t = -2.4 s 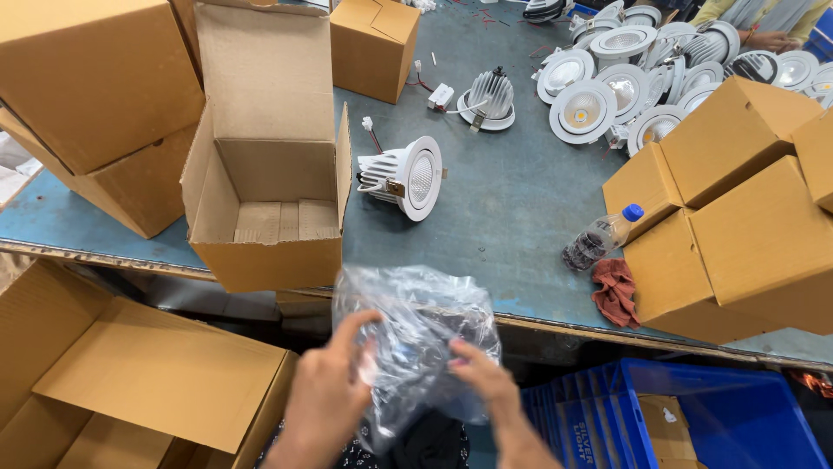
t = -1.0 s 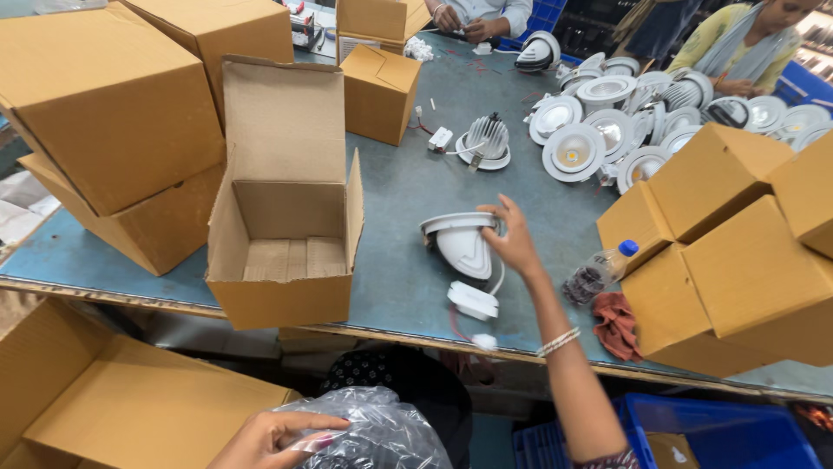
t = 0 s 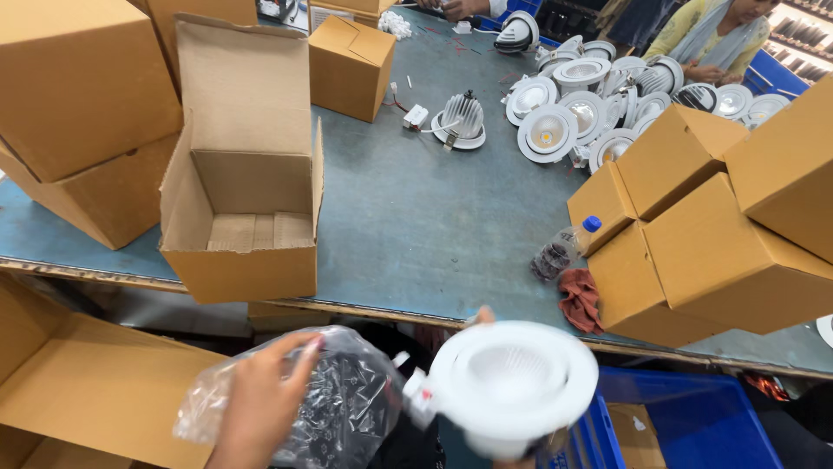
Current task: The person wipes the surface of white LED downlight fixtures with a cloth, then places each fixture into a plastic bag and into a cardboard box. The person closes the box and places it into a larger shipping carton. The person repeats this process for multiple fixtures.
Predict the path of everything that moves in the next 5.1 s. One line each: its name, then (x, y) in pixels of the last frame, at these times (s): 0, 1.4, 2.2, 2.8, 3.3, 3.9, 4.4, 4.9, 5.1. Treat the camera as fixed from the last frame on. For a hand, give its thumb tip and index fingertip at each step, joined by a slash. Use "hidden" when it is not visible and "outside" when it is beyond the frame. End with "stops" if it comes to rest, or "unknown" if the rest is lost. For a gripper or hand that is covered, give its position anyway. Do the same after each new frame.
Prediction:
clear plastic bag: (319, 395) (372, 381) (351, 422) (323, 419) (337, 412) (360, 395) (353, 393) (389, 404) (387, 411)
white LED downlight with driver: (513, 384) (399, 379) (352, 426) (335, 421) (355, 411) (361, 399) (354, 384) (392, 397) (390, 401)
left hand: (322, 342)/(316, 336) (417, 376)/(436, 379) (333, 371)/(335, 383) (395, 421)/(390, 410) (356, 402)/(357, 378) (336, 369)/(336, 365) (310, 368)/(327, 347) (288, 282)/(232, 242) (200, 211)/(131, 201)
right hand: (536, 345)/(481, 315) (438, 392)/(409, 381) (412, 416)/(420, 421) (377, 420)/(388, 389) (368, 414)/(369, 409) (376, 416)/(383, 400) (412, 379)/(386, 351) (437, 370)/(377, 365) (446, 360)/(381, 357)

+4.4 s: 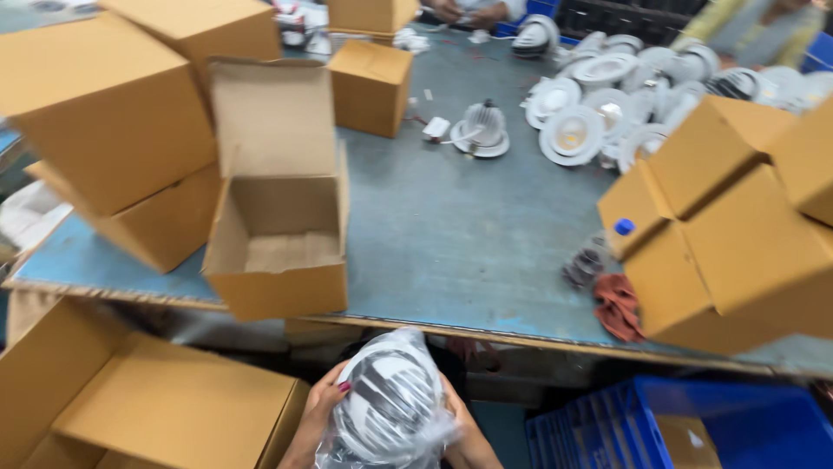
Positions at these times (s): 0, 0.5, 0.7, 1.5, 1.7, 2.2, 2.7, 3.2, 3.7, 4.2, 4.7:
clear plastic bag: (388, 406) (411, 422) (409, 432) (445, 272) (451, 275) (435, 286) (446, 286) stops
white LED downlight with driver: (388, 397) (433, 409) (431, 411) (446, 256) (443, 262) (429, 286) (430, 283) (436, 279) (440, 279) (439, 273) (447, 269)
small cardboard box with hinged lid: (280, 241) (280, 241) (288, 241) (429, 290) (435, 290) (431, 284) (427, 278) (434, 277) (434, 274) (435, 275) (447, 275)
left hand: (345, 382)/(361, 361) (321, 298)/(267, 262) (238, 235)/(177, 229) (370, 291)/(384, 307) (375, 290)/(390, 305) (390, 300)/(400, 319) (400, 296)/(378, 278) (389, 288)/(362, 254) (397, 291)/(372, 265) (403, 289)/(377, 262) (408, 290)/(386, 269)
right hand: (446, 392)/(418, 364) (470, 382)/(411, 378) (479, 372)/(414, 370) (493, 259)/(485, 250) (484, 263)/(480, 259) (453, 258)/(446, 257) (465, 297)/(463, 310) (552, 325)/(529, 306) (480, 223)/(499, 200) (444, 224)/(452, 212) (486, 234)/(484, 223)

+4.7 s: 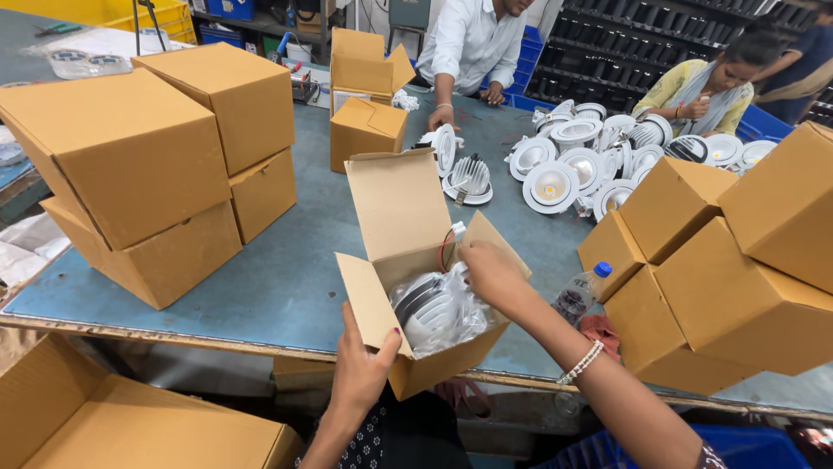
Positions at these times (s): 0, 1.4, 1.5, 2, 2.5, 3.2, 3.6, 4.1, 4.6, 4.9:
left hand: (394, 329)/(373, 309) (433, 293)/(416, 239) (442, 300)/(423, 240) (434, 274)/(435, 253) (423, 286)/(432, 280) (415, 288)/(412, 288) (438, 278)/(431, 279) (428, 304)/(433, 273) (390, 342)/(387, 326) (386, 354)/(382, 343)
right hand: (470, 277)/(468, 265) (475, 288)/(470, 244) (456, 292)/(444, 252) (461, 292)/(432, 279) (542, 254)/(513, 242) (452, 268)/(462, 255) (453, 266)/(464, 254) (466, 316)/(473, 265) (479, 351)/(481, 325) (491, 339)/(487, 328)

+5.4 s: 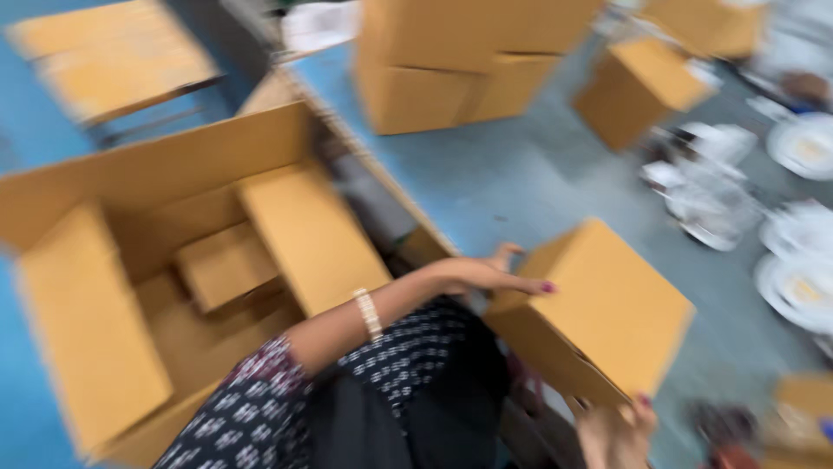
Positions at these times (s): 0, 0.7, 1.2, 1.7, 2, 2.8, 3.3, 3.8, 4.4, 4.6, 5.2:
small cardboard box with hinged lid: (592, 319) (572, 301) (349, 292) (324, 283) (330, 305) (356, 313) (371, 309) (308, 300) (178, 283) (112, 288) (134, 270)
large open shipping carton: (195, 280) (195, 280) (195, 280) (195, 280) (195, 280) (192, 268) (212, 288) (200, 276) stops
left hand: (537, 290)/(513, 252) (480, 285)/(498, 271) (277, 330)/(276, 265) (273, 315)/(271, 278) (274, 327)/(269, 296) (131, 317)/(86, 323) (83, 326)/(51, 330) (232, 300)/(221, 261) (121, 311)/(109, 305) (119, 306)/(59, 310) (119, 276)/(97, 278)
right hand: (637, 385)/(617, 364) (603, 330)/(583, 312) (429, 301)/(414, 283) (371, 307)/(336, 298) (366, 304)/(344, 293) (376, 303)/(357, 290) (391, 314)/(377, 301) (372, 304)/(362, 294) (258, 280)/(243, 289) (208, 255)/(165, 281) (182, 262)/(193, 262)

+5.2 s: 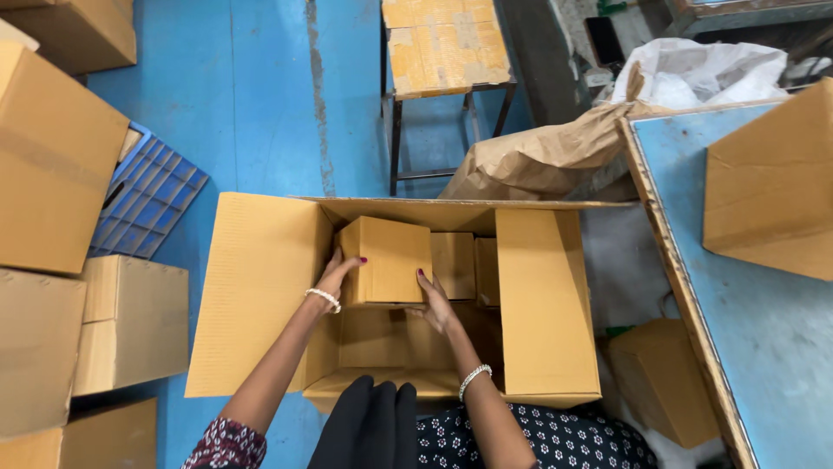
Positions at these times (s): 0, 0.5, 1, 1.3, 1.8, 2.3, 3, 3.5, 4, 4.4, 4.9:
small cardboard box with hinged lid: (385, 262) (368, 260) (369, 267) (395, 265) (395, 265) (395, 265) (395, 265) (395, 265) (395, 265) hidden hidden
left hand: (369, 254)/(349, 237) (362, 282)/(343, 237) (390, 303)/(384, 255) (465, 350)/(461, 343) (785, 468)/outside (743, 460)/(756, 463) outside outside outside outside outside
right hand: (415, 264)/(417, 258) (386, 290)/(401, 256) (495, 401)/(493, 384) outside outside outside outside outside outside outside outside

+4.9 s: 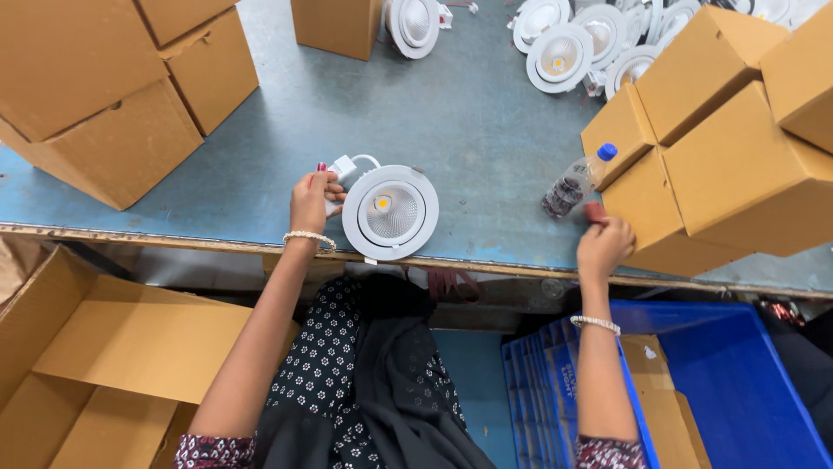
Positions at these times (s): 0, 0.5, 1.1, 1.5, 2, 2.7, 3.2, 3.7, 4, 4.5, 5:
white LED downlight with driver: (391, 212) (392, 211) (408, 214) (408, 214) (408, 208) (408, 206) (405, 210) (406, 209) (401, 201) (406, 207) (408, 209)
red cloth: (595, 215) (531, 253) (470, 216) (426, 216) (390, 219) (404, 161) (386, 169) (397, 216) (405, 218) (419, 232) (426, 253)
left hand: (325, 160)/(338, 172) (390, 192)/(378, 170) (413, 182)/(410, 165) (411, 169)/(418, 174) (394, 168)/(404, 167) (384, 162)/(393, 172) (376, 174)/(386, 167) (380, 165)/(395, 170) (379, 165)/(386, 171) (389, 174)/(393, 169) (392, 172)/(396, 168)
right hand: (599, 212)/(601, 211) (551, 231)/(544, 222) (489, 196)/(480, 190) (404, 199)/(430, 172) (393, 216)/(399, 185) (390, 186)/(399, 154) (375, 200)/(377, 165) (387, 226)/(396, 190) (399, 184)/(412, 156) (417, 194)/(425, 169) (430, 253)/(433, 234)

